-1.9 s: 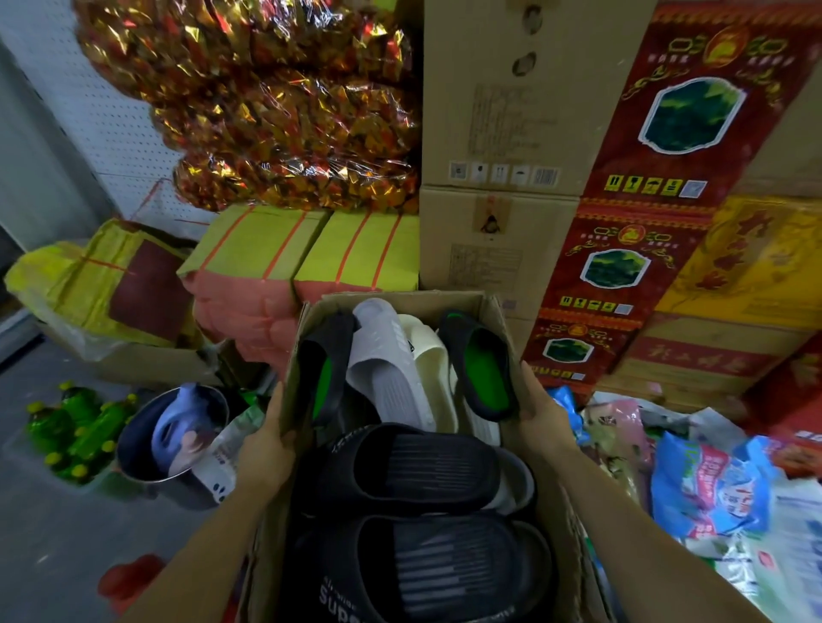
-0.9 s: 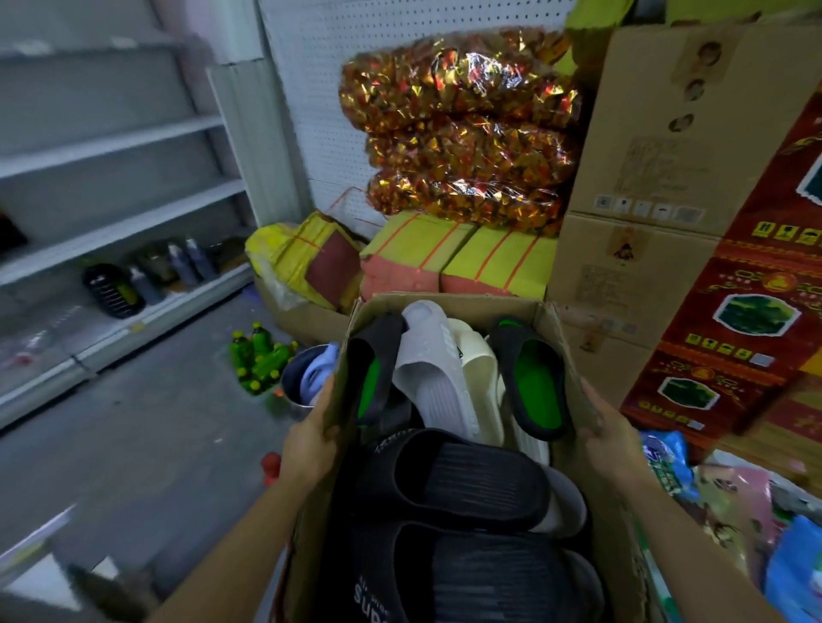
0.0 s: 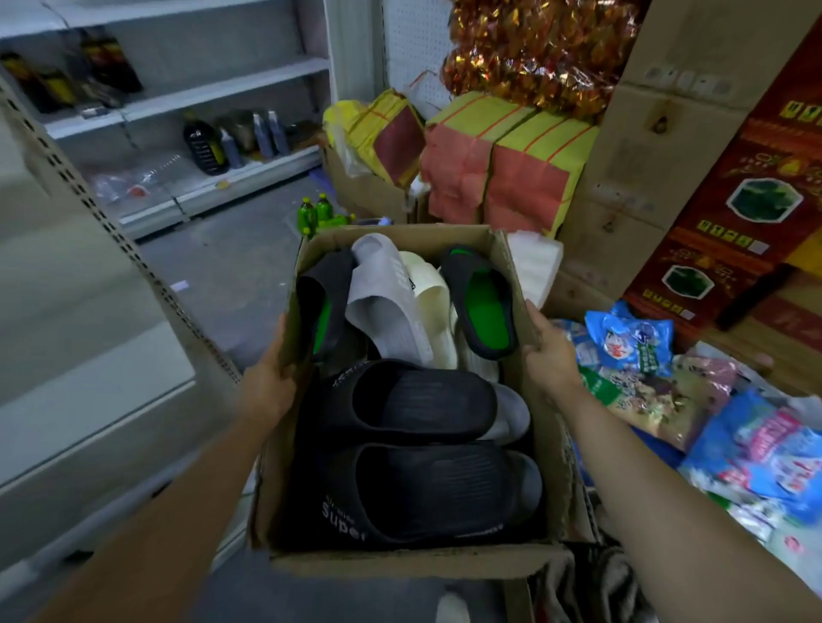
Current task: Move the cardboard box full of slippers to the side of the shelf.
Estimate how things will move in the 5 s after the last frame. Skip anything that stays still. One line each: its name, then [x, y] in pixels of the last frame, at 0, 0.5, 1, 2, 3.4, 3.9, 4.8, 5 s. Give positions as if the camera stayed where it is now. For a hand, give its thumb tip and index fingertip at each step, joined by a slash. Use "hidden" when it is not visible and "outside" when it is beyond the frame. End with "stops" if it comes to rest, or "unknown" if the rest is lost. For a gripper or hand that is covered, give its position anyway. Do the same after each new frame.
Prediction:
cardboard box of rubber slippers: [411, 398] [410, 483] [415, 570] outside hidden hidden hidden hidden
black slipper with white lettering: [406, 401] [406, 501] [414, 598] outside hidden hidden hidden hidden
black slipper with white lettering: [417, 493] [433, 604] outside outside hidden hidden hidden hidden
black slipper with green insole: [325, 306] [308, 405] [271, 538] hidden hidden hidden hidden hidden
black slipper with green insole: [479, 302] [469, 379] [438, 438] outside hidden hidden hidden hidden
left hand: [292, 370]/[285, 315] [282, 479]/[263, 428] outside/[221, 606] unknown
right hand: [531, 349]/[528, 299] [529, 425]/[519, 374] [512, 472]/[483, 423] outside unknown

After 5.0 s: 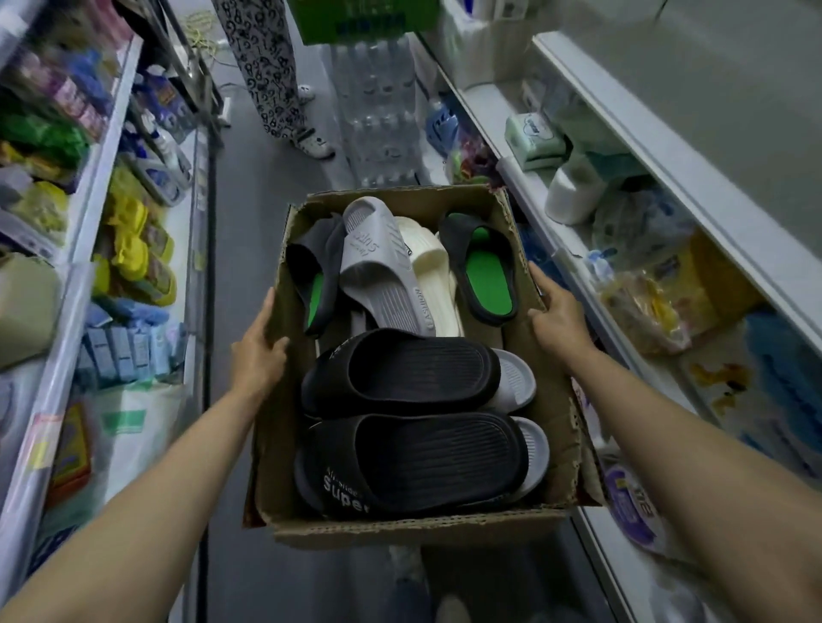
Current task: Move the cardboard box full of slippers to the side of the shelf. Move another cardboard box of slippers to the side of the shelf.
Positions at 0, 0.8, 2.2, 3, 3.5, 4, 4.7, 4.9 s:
cardboard box of rubber slippers: [411, 362] [407, 311] [427, 266] [427, 266] hidden hidden hidden hidden
black slipper with white lettering: [402, 372] [400, 323] [383, 260] hidden hidden hidden hidden hidden
black slipper with white lettering: [414, 462] [410, 388] [391, 325] hidden hidden hidden hidden hidden
black slipper with green insole: [316, 274] [333, 239] [314, 215] hidden hidden hidden hidden hidden
black slipper with green insole: [480, 267] [451, 229] [455, 236] [455, 236] hidden hidden hidden hidden
left hand: [287, 339]/[270, 286] [311, 283]/[298, 243] [460, 86]/outside unknown
right hand: [534, 311]/[526, 259] [492, 265]/[490, 230] [564, 94]/[624, 17] unknown

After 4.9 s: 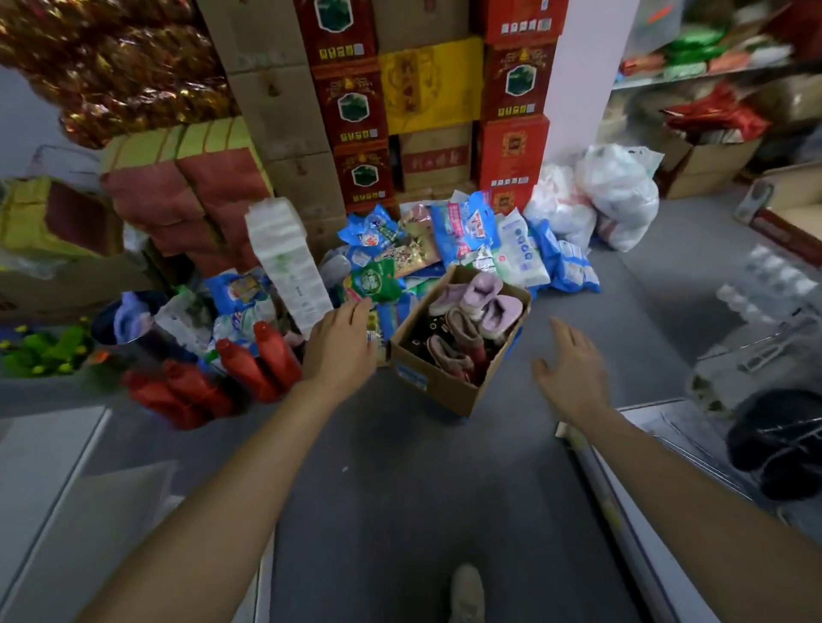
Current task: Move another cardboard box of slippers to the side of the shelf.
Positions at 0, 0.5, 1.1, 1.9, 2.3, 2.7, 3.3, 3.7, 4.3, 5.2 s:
cardboard box of plush slippers: [460, 339] [460, 339] [460, 339] [461, 336] [487, 318] [522, 289] [540, 299] [547, 396] outside outside
left hand: [372, 337]/[366, 295] [414, 269]/[411, 247] [425, 303]/[423, 287] [425, 307]/[427, 288] [448, 286]/[454, 262] [483, 250]/[495, 224] [527, 238]/[554, 213] [578, 319]/[621, 308] [657, 608]/outside unknown
right hand: [541, 365]/[550, 327] [511, 290]/[525, 272] [502, 332]/[521, 322] [506, 347]/[519, 328] [536, 329]/[551, 309] [579, 307]/[600, 284] [584, 350]/[627, 337] [552, 486]/[618, 494] outside unknown

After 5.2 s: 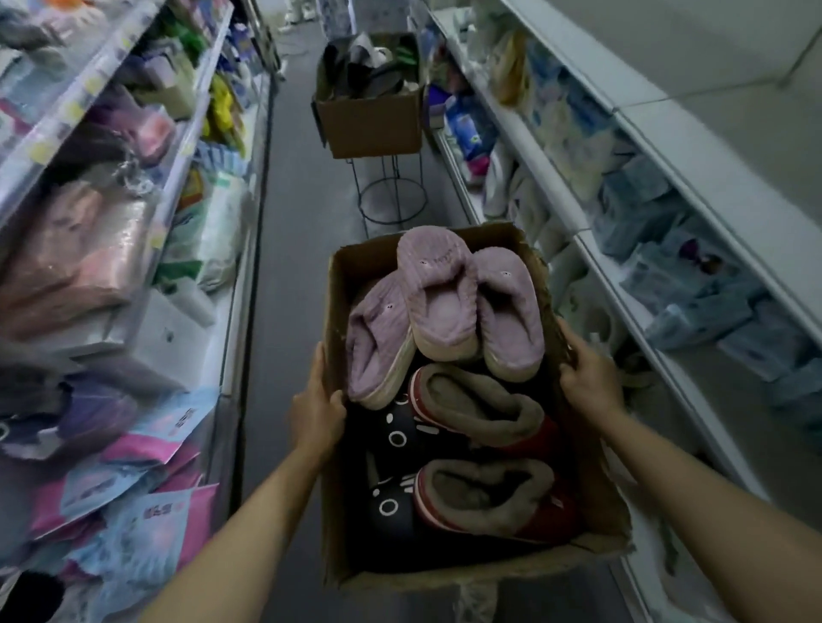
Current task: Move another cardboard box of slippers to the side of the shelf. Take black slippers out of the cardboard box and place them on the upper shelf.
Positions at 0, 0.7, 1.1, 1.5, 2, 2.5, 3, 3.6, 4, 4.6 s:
cardboard box of plush slippers: [462, 409] [492, 334] [490, 338] [487, 333] [460, 240] stops
left hand: [339, 395]/[317, 340] [416, 311]/[403, 278] [425, 322]/[413, 294] [424, 322]/[408, 291] [439, 259]/[417, 233] [432, 101]/[410, 48] [334, 47]/outside outside outside outside
right hand: [568, 368]/[557, 317] [565, 301]/[565, 262] [554, 313]/[554, 278] [550, 311]/[551, 278] [538, 251]/[539, 236] [492, 125]/[505, 87] [395, 44]/outside [365, 7]/outside outside [352, 3]/outside

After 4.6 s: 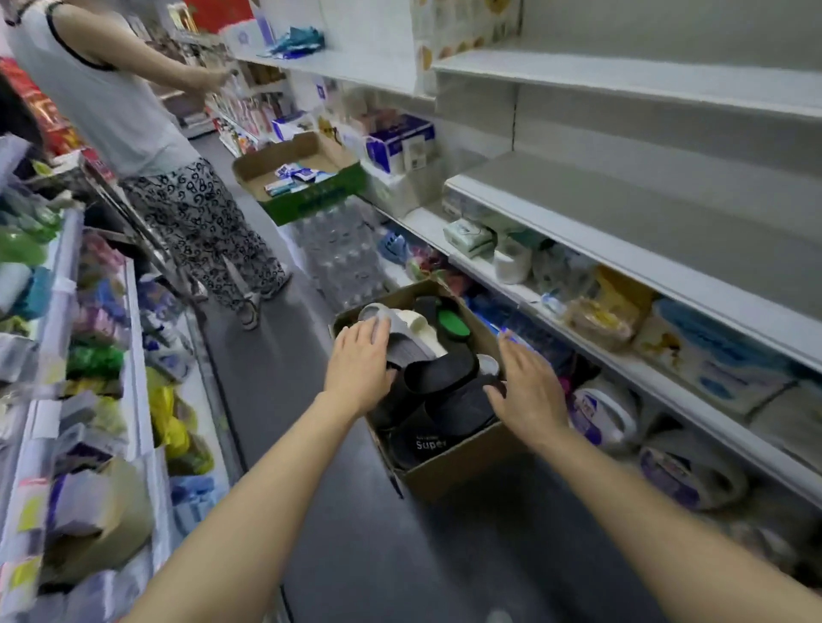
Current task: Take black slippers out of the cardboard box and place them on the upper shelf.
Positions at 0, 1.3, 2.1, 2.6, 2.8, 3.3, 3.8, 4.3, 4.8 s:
black slipper with white lettering: [430, 379] [429, 381] [428, 368] [432, 329] [437, 285] [446, 156] [458, 58] [493, 40] [503, 41]
black slipper with white lettering: [447, 421] [454, 416] [454, 407] [466, 355] [478, 308] [506, 174] [507, 58] [538, 44] [544, 45]
left hand: [398, 364]/[384, 311] [399, 404]/[424, 356] [410, 390]/[430, 350] [424, 345]/[429, 313] [432, 299]/[433, 266] [437, 164]/[446, 127] [457, 60]/[458, 27] [494, 17]/[497, 16] [512, 20]/[503, 17]
right hand: [485, 381]/[503, 333] [406, 427]/[453, 435] [411, 397]/[466, 419] [432, 348]/[488, 357] [442, 304]/[502, 307] [472, 175]/[537, 157] [487, 42]/[528, 24] [531, 10]/[553, 18] [522, 24]/[573, 17]

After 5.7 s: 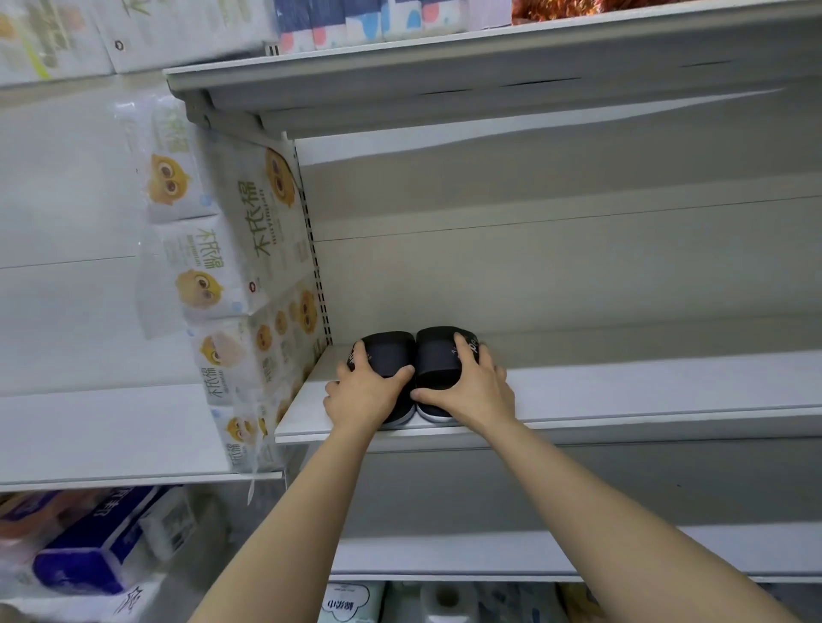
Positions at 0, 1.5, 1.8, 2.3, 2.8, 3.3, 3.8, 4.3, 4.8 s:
black slipper with white lettering: [388, 370] hidden [416, 470] [416, 470] hidden hidden hidden hidden hidden
black slipper with white lettering: [443, 366] [478, 406] [478, 406] [478, 406] hidden hidden hidden hidden hidden
left hand: [410, 364]/[359, 341] [508, 442]/[450, 334] [599, 621]/[559, 477] outside outside outside outside outside outside
right hand: [412, 392]/[459, 333] [558, 429]/[595, 337] [740, 592]/[763, 466] outside outside outside outside outside outside

